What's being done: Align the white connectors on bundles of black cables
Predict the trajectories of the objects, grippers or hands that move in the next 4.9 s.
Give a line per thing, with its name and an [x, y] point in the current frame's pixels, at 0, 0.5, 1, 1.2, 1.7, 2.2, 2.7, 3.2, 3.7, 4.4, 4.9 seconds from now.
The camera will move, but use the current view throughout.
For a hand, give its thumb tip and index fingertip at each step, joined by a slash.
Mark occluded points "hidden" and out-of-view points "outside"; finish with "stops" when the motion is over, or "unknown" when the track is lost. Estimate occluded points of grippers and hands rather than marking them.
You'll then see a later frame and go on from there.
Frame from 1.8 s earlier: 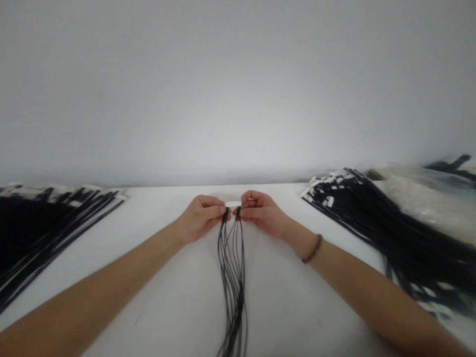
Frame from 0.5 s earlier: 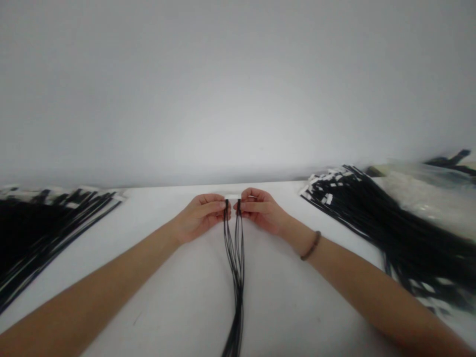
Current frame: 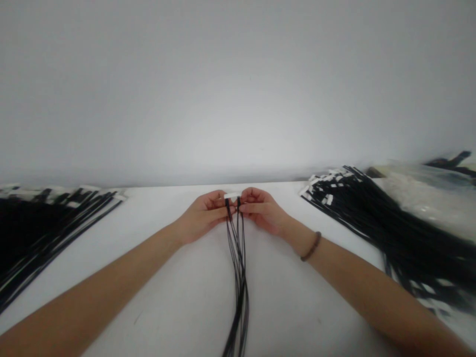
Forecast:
black cable bundle with white connectors: [241, 278] [237, 276] [237, 277] [236, 277] [231, 278] [229, 277] [236, 277] [227, 280] [226, 281] [226, 281] [230, 280]
right hand: [242, 210]/[244, 200] [242, 210]/[244, 199] [243, 209]/[244, 198] [242, 210]/[244, 198] [240, 224]/[241, 205] [238, 219]/[242, 206] [242, 209]/[239, 186] [240, 209]/[237, 196] [239, 206]/[238, 201] [238, 207]/[239, 201] [234, 214]/[238, 202]

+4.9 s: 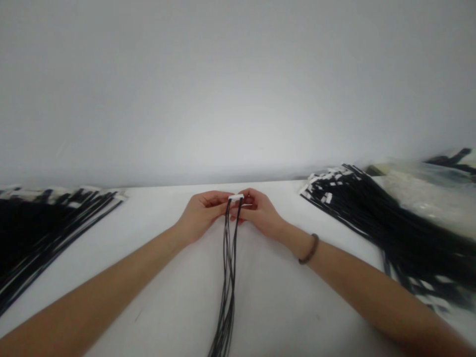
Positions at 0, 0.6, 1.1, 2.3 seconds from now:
black cable bundle with white connectors: [230, 278] [224, 277] [218, 266] [183, 255]
left hand: [233, 205]/[236, 196] [226, 203]/[232, 186] [202, 166]/[205, 159] [148, 142]/[147, 137]
right hand: [233, 213]/[237, 201] [211, 244]/[212, 245] [207, 273]/[208, 266] outside

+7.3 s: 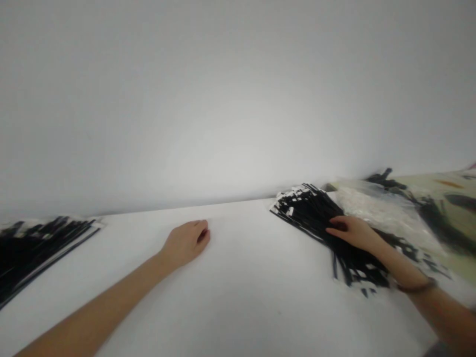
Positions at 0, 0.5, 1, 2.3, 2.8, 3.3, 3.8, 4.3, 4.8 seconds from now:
black cable bundle with white connectors: hidden [380, 204] [237, 284] [210, 288] [206, 291] [208, 292] [209, 292] [206, 292] [209, 290]
left hand: [208, 232]/[205, 237] [209, 232]/[205, 238] [195, 210]/[204, 214] [206, 225]/[215, 220] [206, 226]/[214, 219] [205, 225]/[212, 218] [205, 226]/[212, 220] [203, 224]/[210, 219] [202, 220]/[209, 216]
right hand: [330, 225]/[329, 222] [376, 188]/[372, 188] [225, 252]/[230, 251] [210, 219]/[212, 216] [211, 222]/[219, 218] [213, 221]/[216, 217] [210, 222]/[215, 218] [209, 227]/[216, 220] [210, 225]/[208, 214]

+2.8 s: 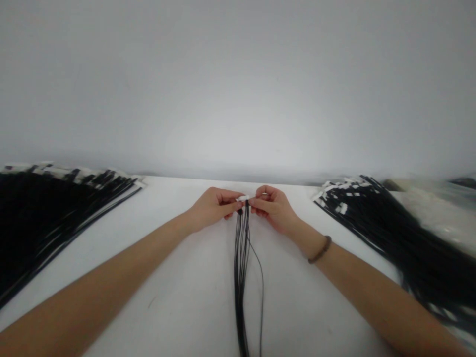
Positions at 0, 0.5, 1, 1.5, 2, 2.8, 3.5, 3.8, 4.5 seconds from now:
left hand: [244, 205]/[250, 198] [243, 204]/[249, 197] [243, 205]/[249, 199] [242, 203]/[247, 198] [241, 198]/[247, 195] [236, 196]/[241, 196] [238, 201]/[239, 195] stops
right hand: [250, 202]/[258, 199] [252, 201]/[255, 198] [250, 203]/[254, 198] [248, 208]/[256, 200] [249, 206]/[247, 192] stops

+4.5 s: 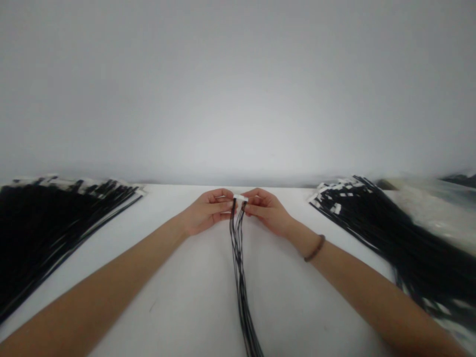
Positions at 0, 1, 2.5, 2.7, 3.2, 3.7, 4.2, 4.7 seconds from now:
black cable bundle with white connectors: [240, 278] [242, 279] [246, 277] [246, 277] [233, 260] [178, 222] [174, 228] [175, 226]
left hand: [233, 205]/[233, 199] [235, 207]/[238, 196] [235, 209]/[245, 196] [235, 200]/[240, 195] [204, 167]/[208, 164] [133, 129]/[128, 123] [139, 129]/[133, 122] [130, 124]/[129, 121]
right hand: [246, 210]/[243, 198] [245, 210]/[244, 199] [233, 223]/[228, 233] [228, 227]/[226, 236] [220, 257]/[221, 258] [204, 296]/[211, 297] [206, 345]/[203, 335] [197, 338]/[199, 347]

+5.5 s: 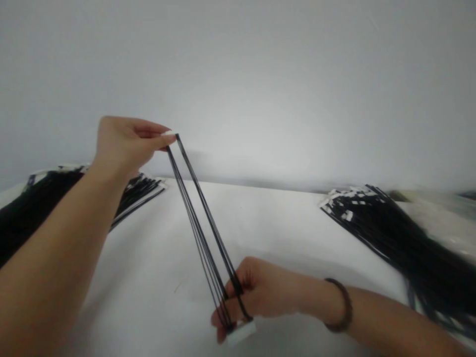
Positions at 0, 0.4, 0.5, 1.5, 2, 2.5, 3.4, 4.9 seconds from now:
black cable bundle with white connectors: [205, 228] [207, 232] [209, 245] [284, 278] [284, 278] [259, 243] [262, 247] [260, 234]
left hand: [180, 137]/[170, 131] [180, 135]/[170, 126] [190, 142]/[181, 133] [274, 202]/[271, 200] [273, 198]/[278, 195] [269, 147]/[269, 154] [260, 174]/[260, 180] [253, 183]/[257, 187]
right hand: [217, 328]/[215, 342] [211, 333]/[211, 335] [211, 327]/[215, 282] [287, 197]/[281, 197] [290, 195]/[281, 197] [274, 150]/[267, 154] [262, 173]/[260, 178] [260, 184]/[259, 185]

